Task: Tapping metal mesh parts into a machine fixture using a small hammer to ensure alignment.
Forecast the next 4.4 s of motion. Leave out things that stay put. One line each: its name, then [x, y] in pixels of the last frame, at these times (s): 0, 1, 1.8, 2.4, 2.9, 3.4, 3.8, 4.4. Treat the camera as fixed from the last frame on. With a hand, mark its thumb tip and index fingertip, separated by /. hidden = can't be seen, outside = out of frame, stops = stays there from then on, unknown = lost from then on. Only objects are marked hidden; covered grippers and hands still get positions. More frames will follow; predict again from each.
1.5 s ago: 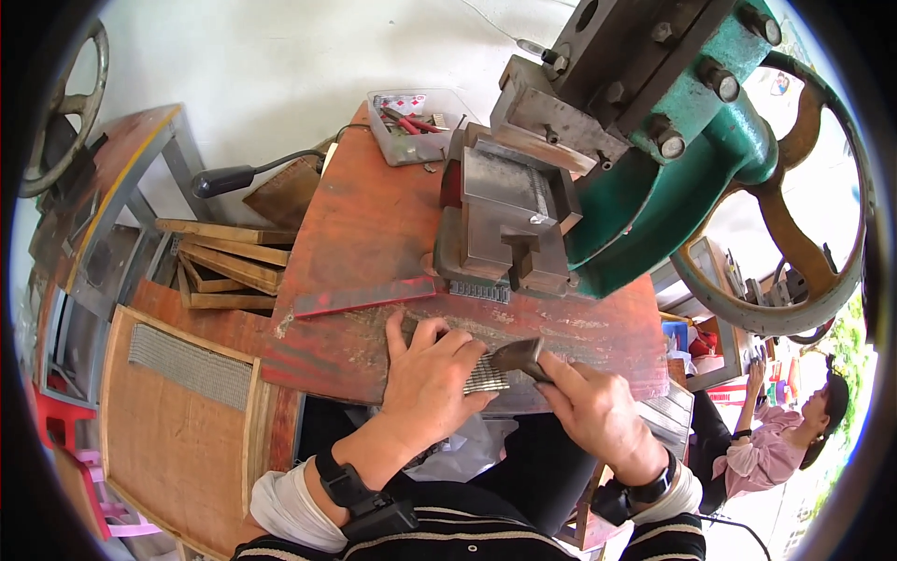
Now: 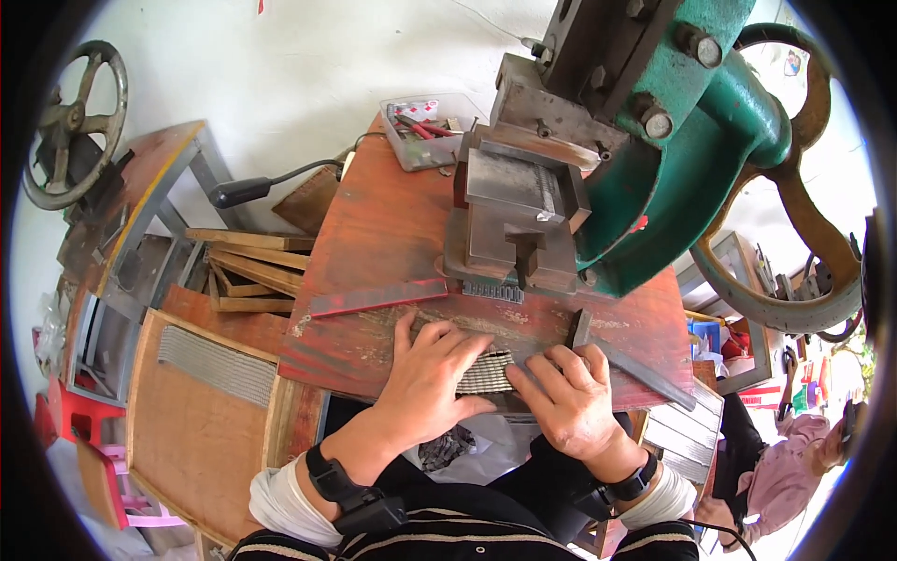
small hammer: [617, 359] [617, 359] [617, 359] [556, 373] [553, 372] [565, 373] [623, 347] [635, 352]
left hand: [486, 403]/[485, 348] [475, 401]/[470, 349] [483, 391]/[479, 343] [491, 384]/[480, 344] [494, 386]/[483, 344] [493, 387]/[483, 344] [492, 393]/[483, 340] [483, 393]/[472, 343]
right hand: [531, 403]/[517, 369] [505, 398]/[486, 367] [560, 386]/[559, 356] [559, 399]/[561, 359] [555, 399]/[558, 355] [564, 400]/[566, 357] [608, 355]/[610, 324] [540, 387]/[523, 358]

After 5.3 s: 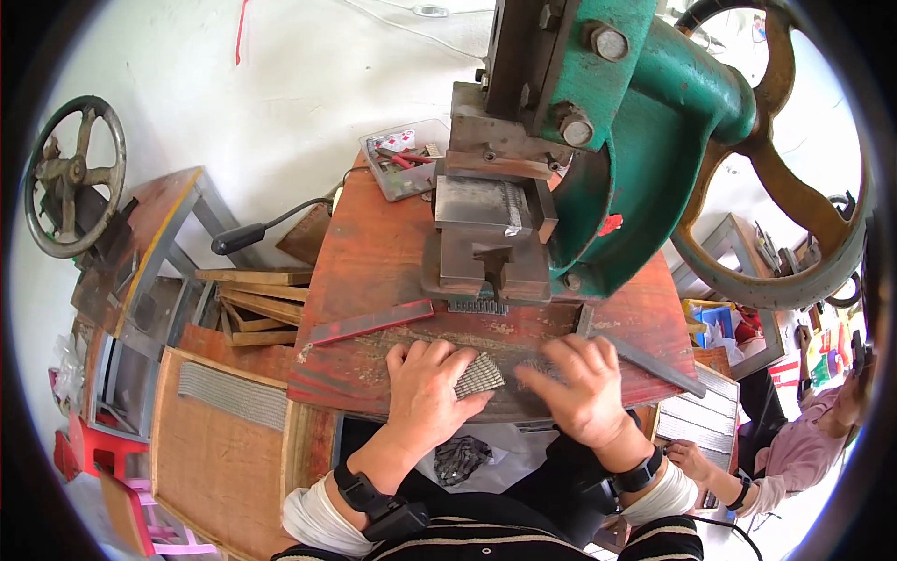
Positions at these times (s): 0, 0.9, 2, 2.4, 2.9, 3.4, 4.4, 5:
small hammer: [626, 351] [529, 386] [563, 379] [617, 353] stops
right hand: [549, 390]/[529, 364] [538, 407]/[531, 372] [564, 400]/[559, 356] [591, 361]/[590, 327] [519, 403]/[496, 378] [512, 390]/[480, 361] [505, 398]/[483, 367] [510, 398]/[505, 369]

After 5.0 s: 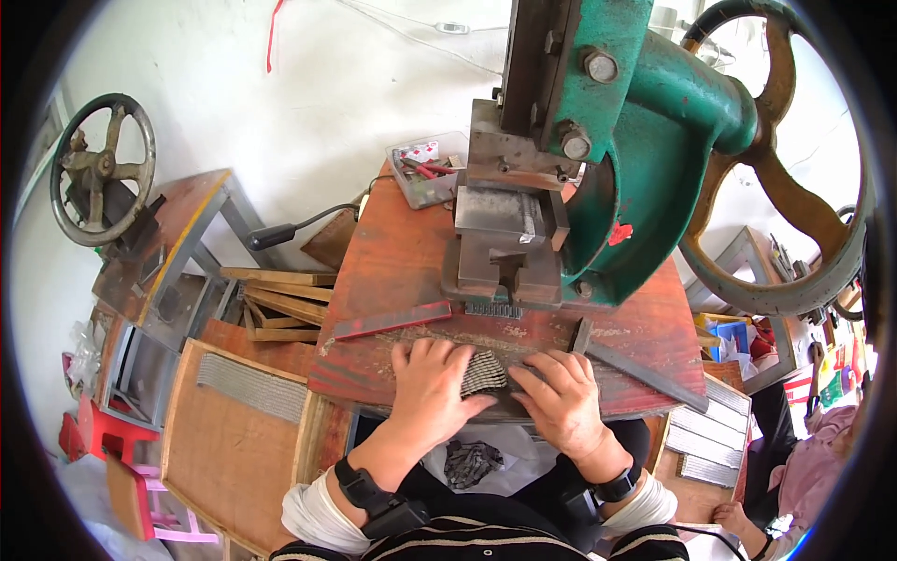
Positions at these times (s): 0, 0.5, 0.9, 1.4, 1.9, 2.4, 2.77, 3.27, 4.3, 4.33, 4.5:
bunch of ribbed metal strips: [478, 372] [475, 373] [466, 373] [481, 373] [487, 369] [401, 405] hidden hidden hidden hidden hidden
left hand: [487, 398]/[470, 351] [486, 394]/[477, 353] [465, 398]/[455, 349] [479, 395]/[475, 355] [497, 397]/[484, 348] [346, 363]/[417, 383] [449, 451]/[438, 438] [207, 374]/[200, 372] [217, 377]/[208, 366] [217, 375]/[208, 366] [208, 373]/[204, 378]
right hand: [520, 400]/[515, 370] [517, 401]/[526, 366] [491, 396]/[474, 340] [503, 402]/[501, 322] [510, 391]/[502, 340] [572, 394]/[574, 384] [550, 400]/[549, 392] [597, 386]/[590, 377] [603, 380]/[597, 369] [603, 381]/[598, 371] [584, 385]/[579, 376]

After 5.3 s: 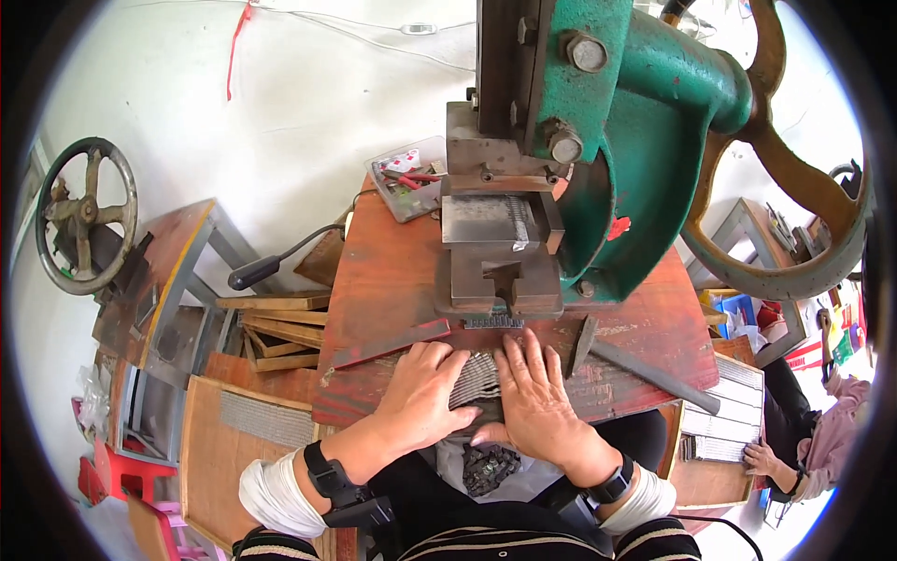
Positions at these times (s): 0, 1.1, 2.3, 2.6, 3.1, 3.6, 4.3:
bunch of ribbed metal strips: [475, 379] [468, 382] [507, 202] [504, 201] [468, 195] [496, 209] [502, 198]
flat red metal bar: [391, 342] [391, 342] [391, 342] [407, 335] [357, 316] [476, 247] [513, 227]
left hand: [471, 412]/[463, 357] [471, 419]/[457, 347] [489, 226]/[470, 185] [392, 354]/[378, 320] [329, 329]/[325, 309] [456, 260]/[419, 244] [482, 228]/[464, 209]
right hand: [473, 438]/[504, 352] [488, 409]/[473, 345] [533, 225]/[549, 201] [536, 221]/[547, 209] [513, 220]/[514, 207] [540, 228]/[535, 217] [547, 237]/[549, 217]

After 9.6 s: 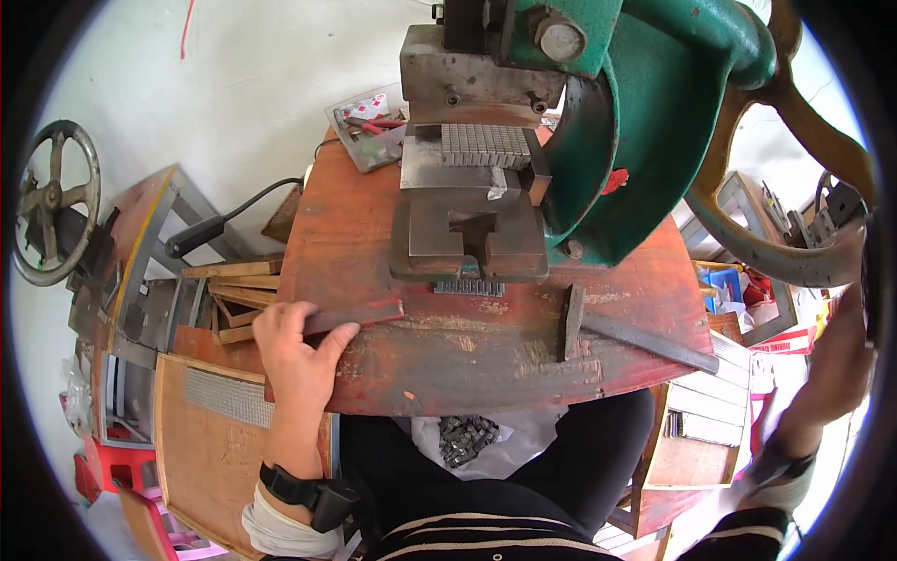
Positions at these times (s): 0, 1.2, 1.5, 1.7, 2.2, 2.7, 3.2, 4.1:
small hammer: [624, 334] [624, 334] [624, 334] [607, 327] [580, 329] [513, 374] [500, 373] [628, 335]
bunch of ribbed metal strips: [485, 146] [479, 162] [417, 287] [436, 369] [448, 365] [451, 362] [453, 361] [466, 365]
flat red metal bar: [350, 314] [328, 318] stops
left hand: [326, 324]/[293, 304] [472, 185]/[456, 132] [433, 316]/[403, 263] [444, 393]/[421, 342] [458, 389]/[438, 338] [464, 386]/[443, 337] [464, 386]/[444, 338] [473, 393]/[461, 335]
right hand: [733, 324]/[737, 307] [564, 386]/[569, 371] [603, 373]/[609, 356] [603, 352]/[608, 316] [593, 359]/[590, 328] [531, 400]/[510, 358] [537, 401]/[518, 359] [495, 389]/[469, 334]

